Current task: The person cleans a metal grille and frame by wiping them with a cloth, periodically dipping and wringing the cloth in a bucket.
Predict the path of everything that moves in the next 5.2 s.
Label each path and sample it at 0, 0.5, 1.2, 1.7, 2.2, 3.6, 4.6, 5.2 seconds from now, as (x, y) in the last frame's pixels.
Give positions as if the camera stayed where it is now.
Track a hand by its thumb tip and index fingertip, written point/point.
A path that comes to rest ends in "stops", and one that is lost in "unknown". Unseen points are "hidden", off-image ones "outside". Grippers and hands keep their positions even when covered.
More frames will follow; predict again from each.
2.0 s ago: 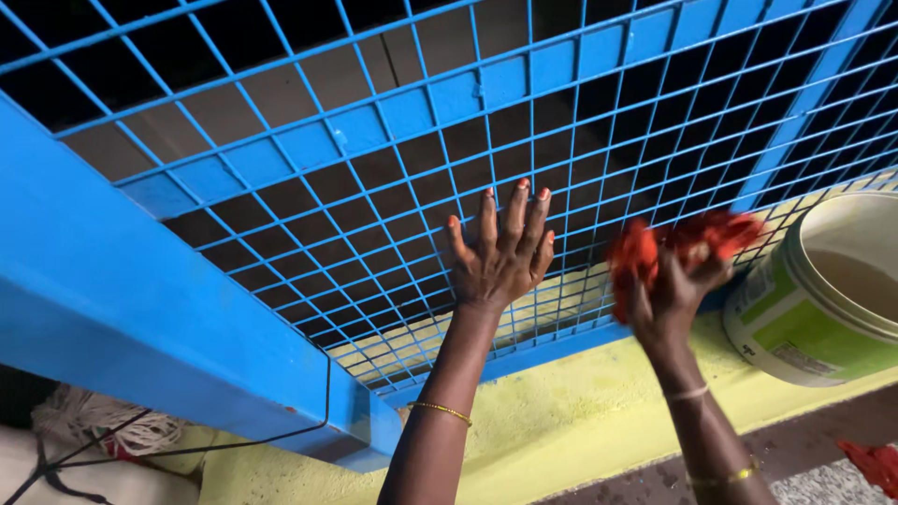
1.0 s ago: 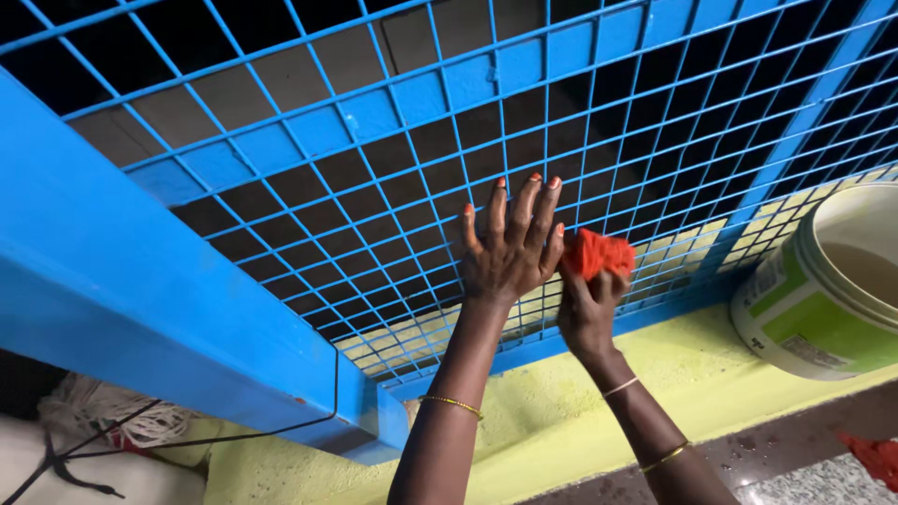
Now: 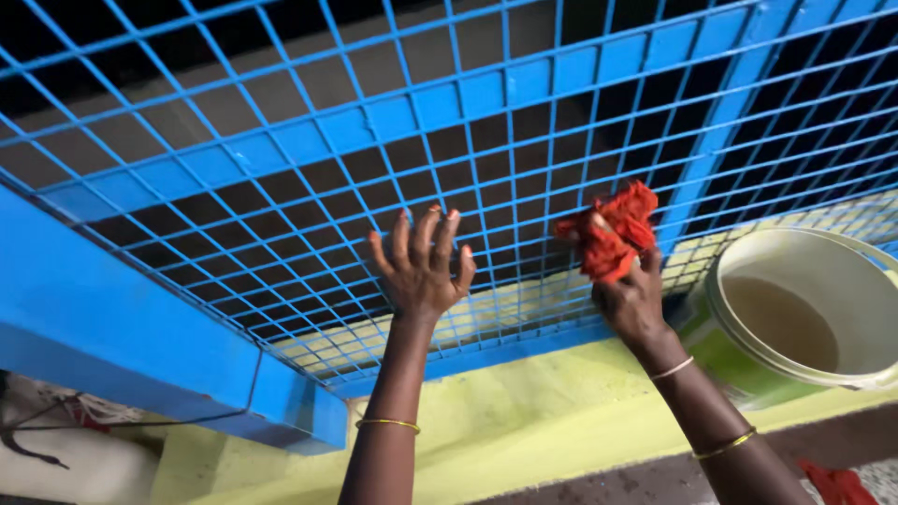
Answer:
red cleaning cloth: (612, 231) (764, 214) (853, 255) (793, 361) (847, 255) (853, 256) (796, 317) (835, 257)
left hand: (469, 247)/(458, 215) (756, 296)/(722, 251) (858, 195)/(852, 186) (776, 317)/(787, 264) (805, 290)/(787, 243) (828, 289)/(820, 270) (781, 276)/(784, 213) (850, 301)/(813, 222)
right hand: (588, 254)/(575, 227) (795, 243)/(748, 220) (880, 258)/(883, 221) (783, 321)/(780, 318) (873, 212)/(845, 206) outside/(887, 214) (799, 307)/(776, 273) (878, 217)/(836, 217)

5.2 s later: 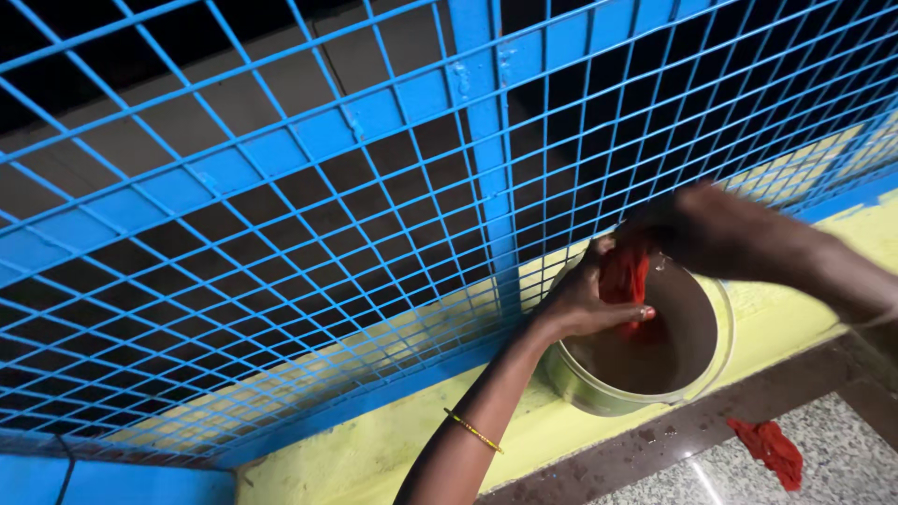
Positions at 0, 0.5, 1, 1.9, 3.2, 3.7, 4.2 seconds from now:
red cleaning cloth: (626, 278) (656, 269) (651, 249) (646, 277) hidden hidden hidden
left hand: (642, 318)/(617, 240) (643, 268)/(668, 213) (616, 245)/(620, 214) (634, 234)/(672, 255) (605, 293)/(618, 258) (634, 313)/(619, 324) (623, 320)/(610, 309)
right hand: (649, 242)/(619, 242) (720, 292)/(698, 251) (644, 271)/(641, 262) (670, 234)/(637, 243) (631, 313)/(623, 300) (643, 298)/(614, 255) (639, 302)/(641, 286)

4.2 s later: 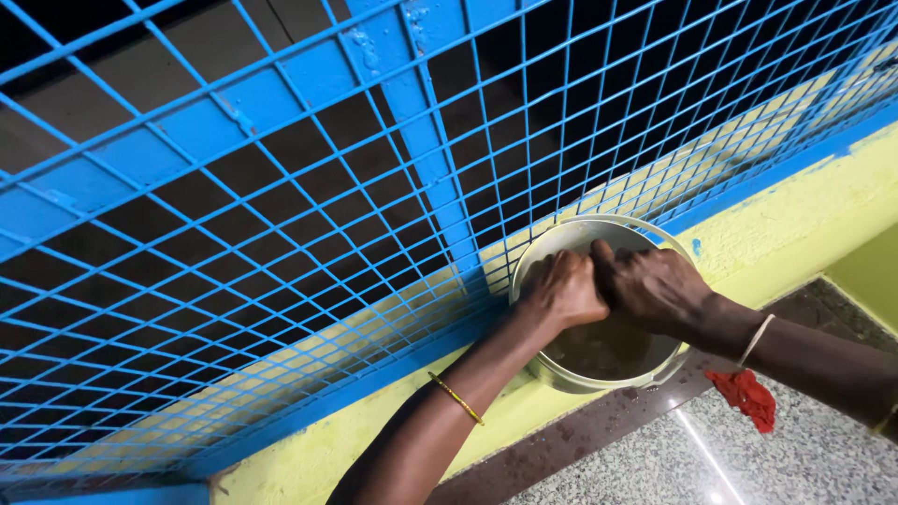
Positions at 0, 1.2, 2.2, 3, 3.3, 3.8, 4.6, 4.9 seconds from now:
red cleaning cloth: hidden hidden (348, 309) (255, 335) (152, 400) (134, 413) outside (136, 322)
left hand: (594, 299)/(582, 287) (580, 276)/(578, 258) (318, 335)/(346, 331) (173, 375)/(146, 335) (217, 474)/(188, 337) (164, 392)/(126, 359) outside outside
right hand: (609, 279)/(611, 262) (600, 290)/(601, 237) (408, 288)/(395, 263) (230, 319)/(241, 301) (85, 359)/(98, 334) (187, 451)/(134, 334) outside (160, 345)/(95, 330)

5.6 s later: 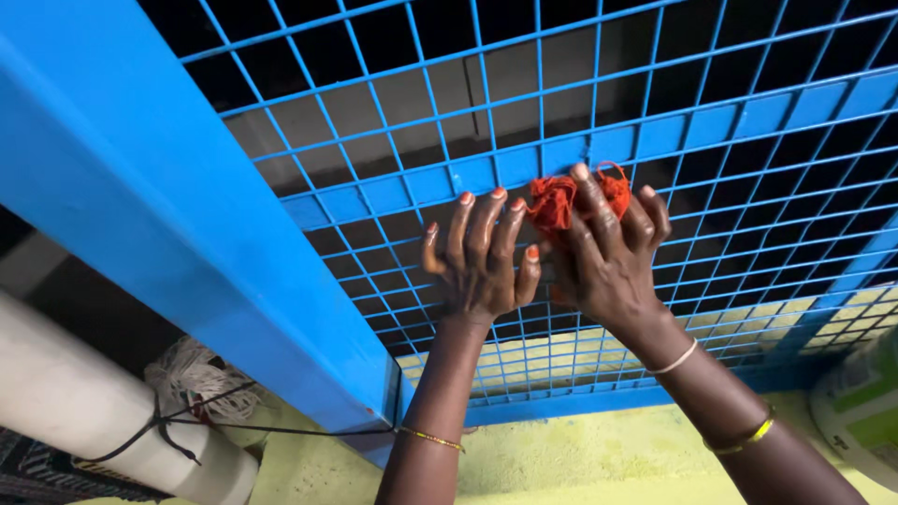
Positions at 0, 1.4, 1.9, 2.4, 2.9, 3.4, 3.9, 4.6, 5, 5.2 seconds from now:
red cleaning cloth: (572, 199) (586, 218) (631, 201) (739, 226) (684, 280) (693, 207) outside outside outside outside
left hand: (532, 247)/(516, 199) (526, 233)/(510, 187) (529, 235)/(511, 187) (532, 234)/(516, 185) (533, 231)/(514, 184) (522, 230)/(504, 184) (769, 168)/(775, 103) (866, 265)/(889, 163) (849, 226)/(847, 192) (840, 243)/(826, 196)
right hand: (545, 247)/(565, 208) (579, 219)/(594, 202) (614, 211)/(632, 202) (691, 210)/(708, 192) (675, 319)/(683, 324) (702, 235)/(706, 236) (883, 150)/outside outside outside outside

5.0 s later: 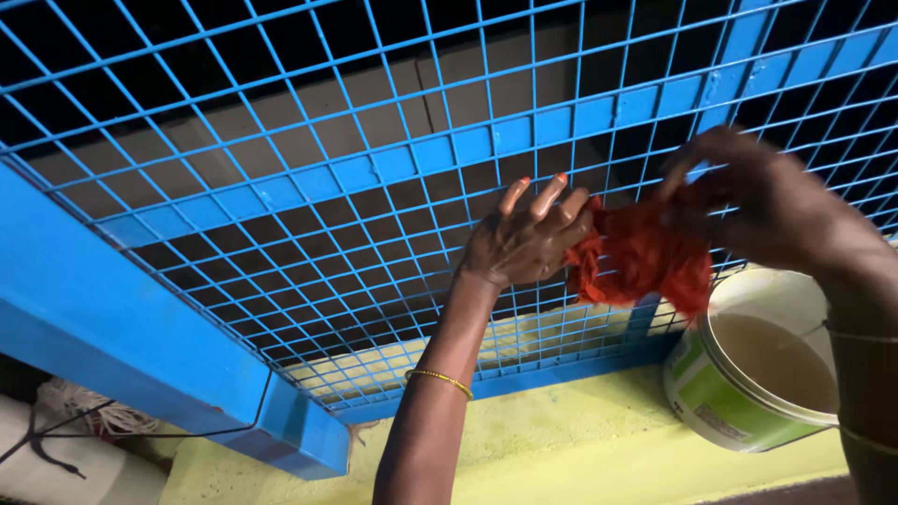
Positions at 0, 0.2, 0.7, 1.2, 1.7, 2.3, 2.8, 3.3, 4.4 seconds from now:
red cleaning cloth: (641, 252) (631, 213) (642, 196) (640, 153) (669, 164) (632, 183) (591, 223) (608, 192) (103, 231)
left hand: (590, 238)/(587, 210) (585, 252)/(575, 213) (578, 232)/(584, 189) (572, 211)/(574, 156) (582, 214)/(576, 155) (574, 211)/(578, 159) (571, 224)/(563, 182) (546, 248)/(521, 172) (91, 330)/outside
right hand: (666, 227)/(662, 190) (646, 159)/(684, 155) (622, 226)/(639, 182) (632, 194)/(647, 161) (664, 180)/(681, 148) (662, 177)/(658, 170) (586, 239)/(590, 211) (577, 227)/(585, 208) (123, 246)/(114, 204)

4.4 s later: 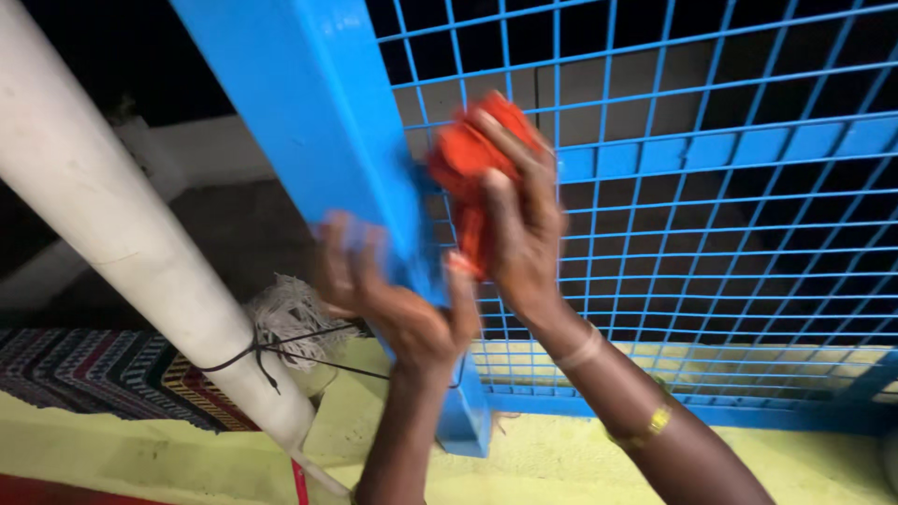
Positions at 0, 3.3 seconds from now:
left hand: (451, 260)/(368, 232) outside

